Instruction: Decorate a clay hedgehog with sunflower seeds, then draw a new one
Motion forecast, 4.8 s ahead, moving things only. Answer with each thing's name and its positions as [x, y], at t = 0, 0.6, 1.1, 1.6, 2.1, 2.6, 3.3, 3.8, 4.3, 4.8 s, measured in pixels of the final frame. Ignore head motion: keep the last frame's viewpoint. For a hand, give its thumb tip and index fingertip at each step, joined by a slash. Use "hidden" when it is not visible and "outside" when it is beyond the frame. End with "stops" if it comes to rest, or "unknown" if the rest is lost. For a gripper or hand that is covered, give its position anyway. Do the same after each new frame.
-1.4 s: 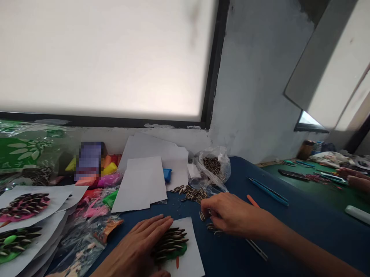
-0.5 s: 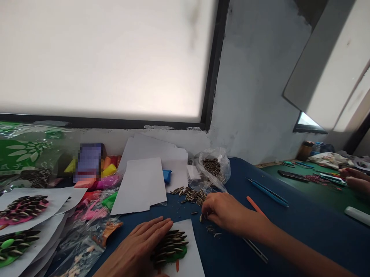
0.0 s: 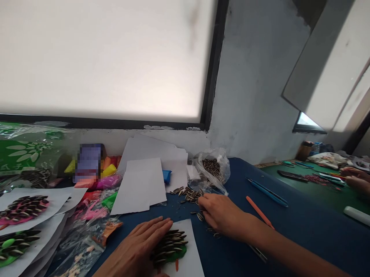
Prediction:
striped sunflower seed: hidden [203, 206] [192, 228] [185, 243] [184, 244] [183, 244] hidden hidden hidden hidden
left hand: outside/[176, 219] outside/[178, 221] outside/[180, 229] outside/[181, 230] outside/[181, 235] outside/[182, 235] [168, 275]/[180, 223] [170, 276]/[181, 221] unknown
right hand: [207, 211]/[205, 214] [209, 207]/[205, 213] [198, 225]/[192, 231] [192, 245]/[186, 254] [191, 244]/[190, 257] [190, 247]/[193, 259] [219, 209]/[219, 220] unknown

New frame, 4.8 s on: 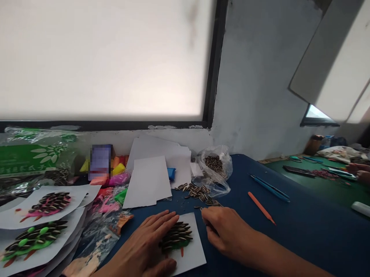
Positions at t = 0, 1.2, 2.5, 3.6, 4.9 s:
striped sunflower seed: hidden [186, 246] [183, 243] [182, 240] [182, 238]
left hand: [175, 264]/[181, 217] [178, 264]/[183, 215] [173, 254]/[184, 222] [175, 254]/[187, 221] [175, 255]/[188, 222]
right hand: [211, 227]/[209, 232] [192, 244]/[190, 255] [189, 237]/[191, 250] [184, 234]/[188, 246] [186, 229]/[188, 242]

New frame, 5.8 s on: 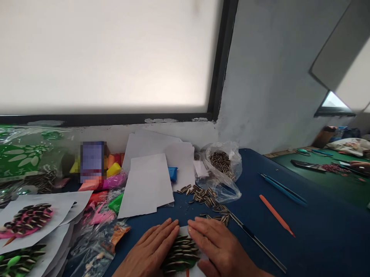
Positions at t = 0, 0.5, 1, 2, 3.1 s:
left hand: [175, 264]/[181, 230] [173, 262]/[181, 230] [164, 267]/[176, 222] [149, 264]/[171, 225] unknown
right hand: [198, 261]/[186, 231] outside/[182, 235] outside/[171, 249] outside/[168, 247] outside/[176, 237]

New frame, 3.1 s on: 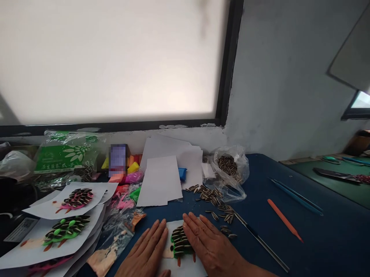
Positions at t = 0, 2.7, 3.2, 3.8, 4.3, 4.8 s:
striped sunflower seed: hidden hidden hidden hidden [205, 235] [201, 243]
right hand: outside/[182, 224] [220, 205]/[219, 211] [225, 215]/[224, 219] [222, 207]/[218, 214] [210, 233]/[206, 241] [204, 242]/[204, 251]

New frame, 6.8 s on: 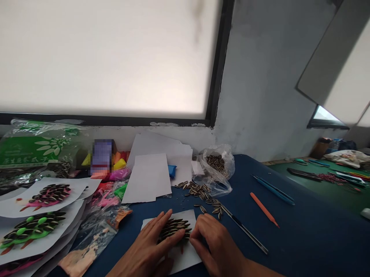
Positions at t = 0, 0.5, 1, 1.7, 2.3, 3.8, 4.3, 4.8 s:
left hand: [161, 251]/[184, 229] [164, 252]/[186, 231] [164, 253]/[185, 231] [151, 237]/[167, 205] [143, 247]/[155, 219] unknown
right hand: [195, 235]/[195, 246] [195, 237]/[195, 244] [193, 237]/[194, 245] [205, 229]/[195, 226] [204, 225]/[194, 229] [201, 223]/[195, 233] unknown

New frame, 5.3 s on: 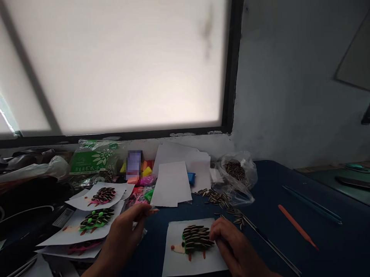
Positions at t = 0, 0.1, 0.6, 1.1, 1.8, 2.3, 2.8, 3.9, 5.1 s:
small bag of orange-brown clay: [149, 211] [150, 209] [149, 213] [166, 216] [166, 218] [166, 218] hidden hidden hidden
small bag of pink clay: [139, 201] [139, 201] [139, 201] [139, 201] [139, 192] [161, 188] hidden [185, 202] [193, 195]
left hand: [147, 214]/[153, 210] [153, 211]/[156, 207] [157, 216]/[156, 219] [149, 236]/[171, 218] [151, 203]/[149, 199] [160, 183]/[162, 188] unknown
right hand: [219, 236]/[215, 245] [220, 235]/[215, 244] [220, 238]/[214, 248] [219, 238]/[214, 249] [217, 241]/[215, 252] [216, 242]/[215, 255] [215, 242]/[212, 254] [194, 196]/[195, 208] [197, 196]/[200, 203]

